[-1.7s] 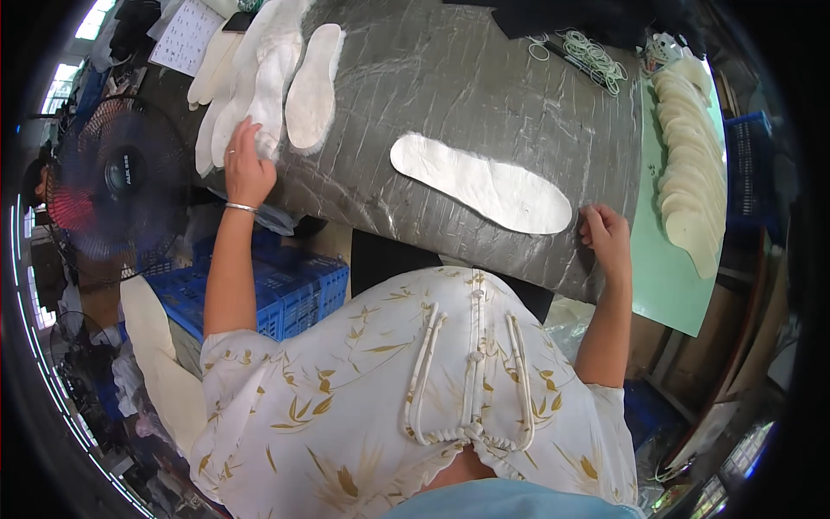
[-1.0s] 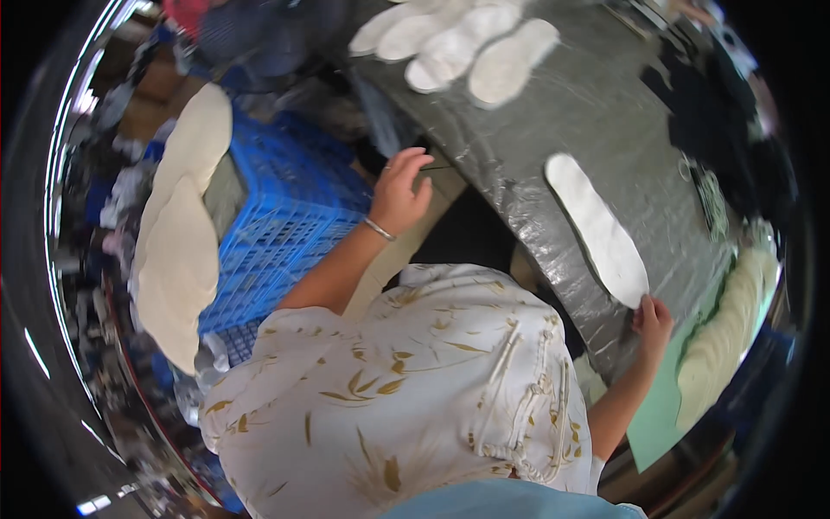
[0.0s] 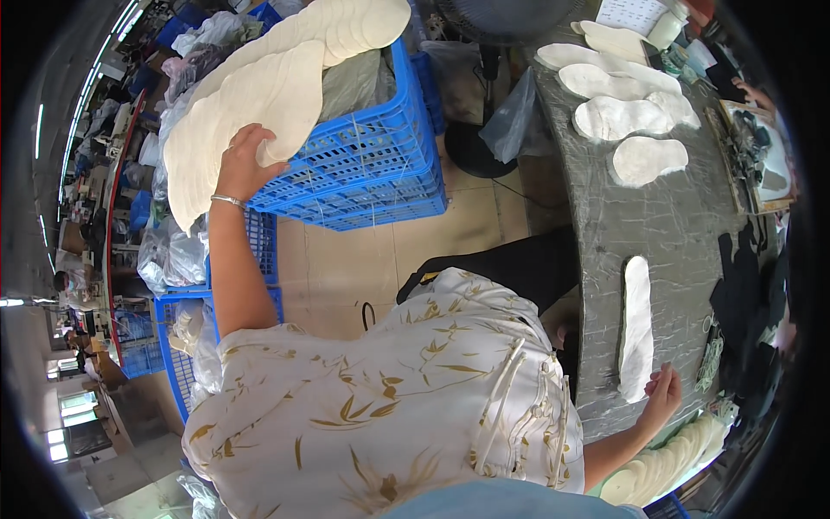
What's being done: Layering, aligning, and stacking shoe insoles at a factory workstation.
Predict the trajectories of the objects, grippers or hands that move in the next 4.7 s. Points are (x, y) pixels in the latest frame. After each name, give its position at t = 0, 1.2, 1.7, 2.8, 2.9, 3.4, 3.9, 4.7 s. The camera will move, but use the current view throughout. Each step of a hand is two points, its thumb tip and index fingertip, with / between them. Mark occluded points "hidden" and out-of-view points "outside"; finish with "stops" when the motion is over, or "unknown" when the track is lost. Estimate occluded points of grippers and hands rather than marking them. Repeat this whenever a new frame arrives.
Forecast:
beige foam insole: (272, 101) hidden (726, 355) (647, 357) (645, 347) (644, 329) (643, 328) (627, 336)
right hand: (670, 365)/(660, 367) (718, 288)/(723, 271) (751, 363)/(748, 376) (641, 446)/(635, 449) (637, 438)/(630, 441) (636, 427)/(628, 431) (636, 427)/(628, 430) (623, 417)/(622, 415)

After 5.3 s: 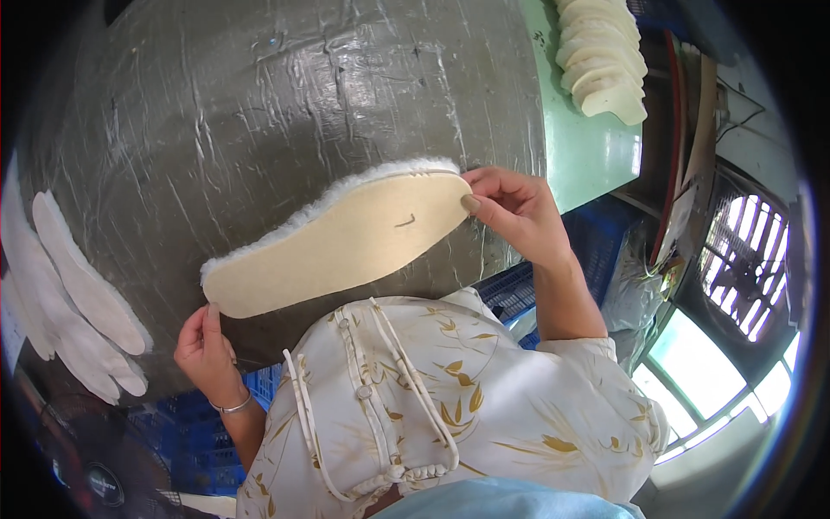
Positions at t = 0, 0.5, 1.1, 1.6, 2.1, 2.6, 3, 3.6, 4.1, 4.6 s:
white fleece insole: (331, 197) (331, 197) (358, 169) (391, 161) (401, 263) (310, 389) (298, 413) (304, 403) (292, 399) (292, 399)
beige foam insole: (342, 244) (332, 237) (364, 230) (395, 230) (379, 322) (307, 460) (299, 494) (297, 466) stops
left hand: (209, 308)/(211, 305) (201, 303)/(202, 305) (393, 229)/(405, 188) (429, 237)/(426, 190) (414, 289)/(383, 257) (297, 457)/(276, 441) (291, 502)/(277, 478) (291, 462)/(277, 448) (277, 475)/(271, 430) (273, 472)/(263, 438)
right hand: (469, 202)/(463, 200) (453, 196)/(449, 194) (440, 195)/(442, 192) (454, 199)/(447, 200) (470, 276)/(452, 291) (382, 444)/(365, 467) (355, 487)/(346, 482) (345, 468)/(339, 469) (332, 453)/(338, 484) (346, 459)/(349, 479)

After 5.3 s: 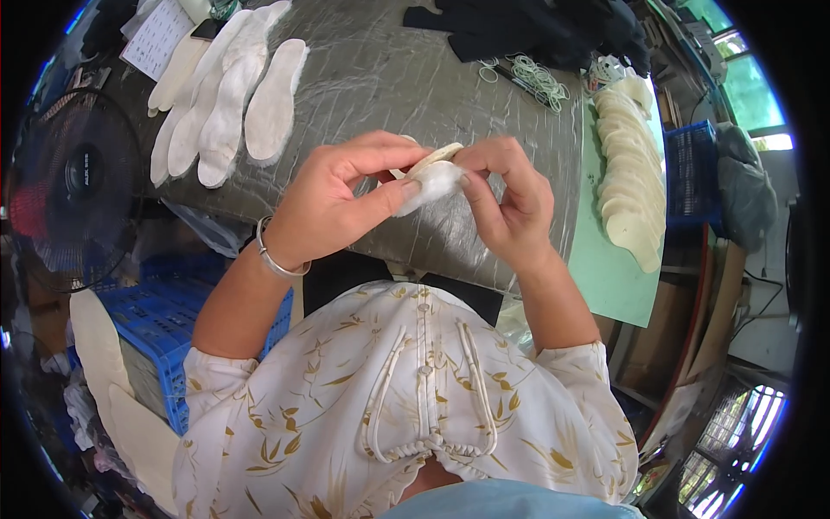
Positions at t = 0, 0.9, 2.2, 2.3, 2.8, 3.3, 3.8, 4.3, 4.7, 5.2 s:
white fleece insole: (431, 186) (405, 185) (401, 188) (401, 187) (400, 184) (401, 185) (407, 188) (412, 191) (401, 189) (408, 184)
beige foam insole: (431, 160) (420, 156) (408, 159) (407, 160) (403, 159) (402, 158) (407, 161) (408, 162) (404, 168) (415, 166)
left hand: (406, 190)/(429, 157) (372, 175)/(381, 156) (362, 173)/(378, 157) (366, 178)/(380, 159) (371, 165)/(370, 151) (379, 166)/(377, 152) (383, 168)/(383, 155) (372, 172)/(370, 154) (385, 181)/(382, 157) (340, 148)/(342, 131)
right hand: (459, 174)/(464, 171) (450, 186)/(450, 171) (446, 178)/(454, 170) (446, 177)/(454, 171) (446, 181)/(447, 147) (436, 189)/(438, 172) (441, 185)/(449, 177) (445, 175)/(444, 121) (435, 189)/(428, 172) (470, 181)/(462, 157)

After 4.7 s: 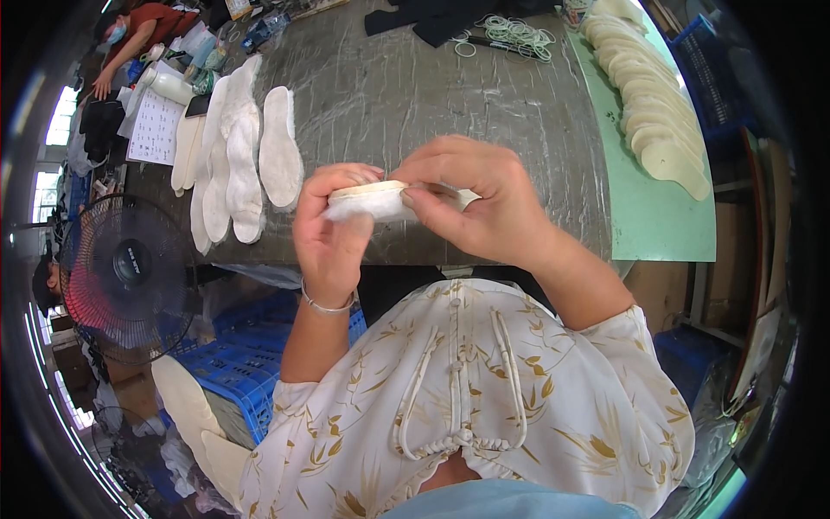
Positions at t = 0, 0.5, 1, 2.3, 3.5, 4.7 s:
white fleece insole: (384, 208) (392, 200) (384, 202) (406, 198) (411, 184) (423, 204)
beige foam insole: (380, 188) (392, 180) (383, 182) (408, 182) (413, 166) (426, 190)
left hand: (366, 206)/(357, 185) (318, 191)/(318, 173) (330, 197)/(330, 180) (310, 185)/(318, 174) (326, 194)/(328, 179) (300, 207)/(306, 187)
right hand: (417, 196)/(403, 184) (451, 175)/(436, 154) (413, 200)/(411, 180) (436, 202)/(438, 180) (448, 181)/(454, 175) (520, 206)/(511, 184)

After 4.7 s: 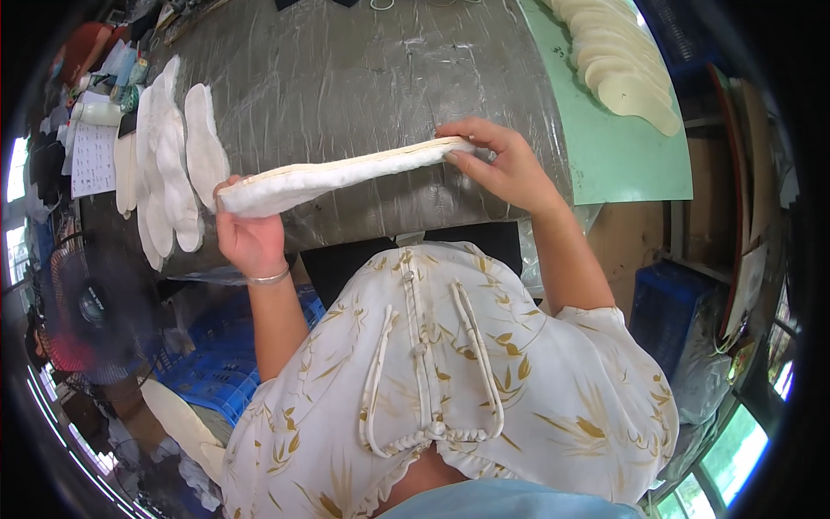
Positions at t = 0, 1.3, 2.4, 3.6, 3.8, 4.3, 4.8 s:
white fleece insole: (344, 176) (310, 192) (297, 136) (307, 134) (300, 132) (301, 131) (307, 132)
beige foam insole: (344, 161) (306, 176) (307, 116) (308, 103) (298, 102) (298, 99) (303, 90)
left hand: (221, 208)/(223, 186) (403, 157)/(402, 132) (236, 130)/(241, 99) (237, 136)/(248, 106) (243, 141)/(242, 115) (244, 148)/(242, 123) (241, 148)/(239, 125)
right hand: (456, 159)/(443, 136) (428, 143)/(426, 133) (377, 132)/(354, 119) (386, 135)/(384, 112) (385, 136)/(372, 116) (377, 121)/(369, 110) (380, 107)/(382, 105)

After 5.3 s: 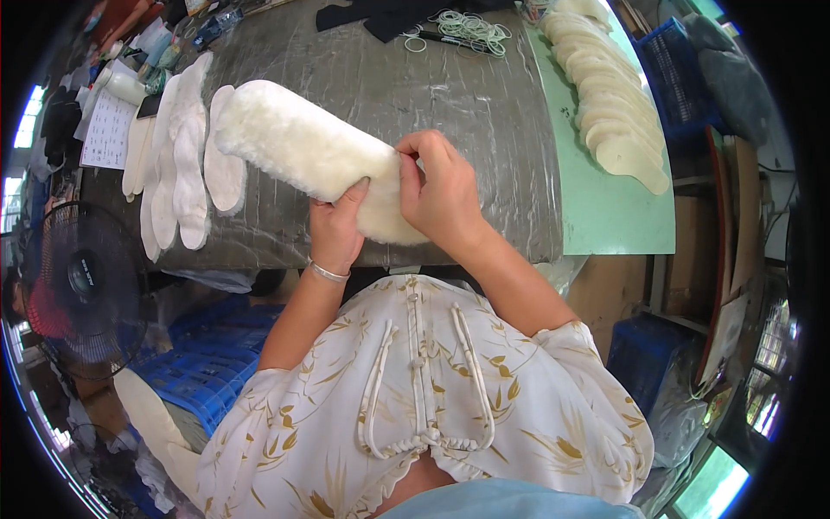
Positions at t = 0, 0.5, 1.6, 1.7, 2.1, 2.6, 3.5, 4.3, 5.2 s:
white fleece insole: (331, 161) (326, 172) (328, 183) (329, 184) (332, 188) (341, 203) (363, 164) (401, 203) (430, 212)
beige foam insole: (337, 129) (332, 138) (329, 153) (329, 153) (332, 158) (343, 177) (368, 131) (404, 171) (432, 201)
left hand: (362, 183)/(353, 156) (344, 187)/(336, 156) (349, 187)/(338, 157) (351, 188)/(338, 159) (358, 192)/(342, 162) (366, 197)/(354, 172) (342, 199)/(346, 138) (312, 155)/(316, 144) (413, 205)/(419, 195)
right hand: (400, 160)/(407, 150) (403, 179)/(397, 164) (407, 178)/(403, 162) (410, 183)/(402, 164) (403, 175)/(411, 169) (412, 175)/(423, 173) (427, 166)/(428, 161) (463, 149)/(446, 156) (479, 220)/(470, 195)

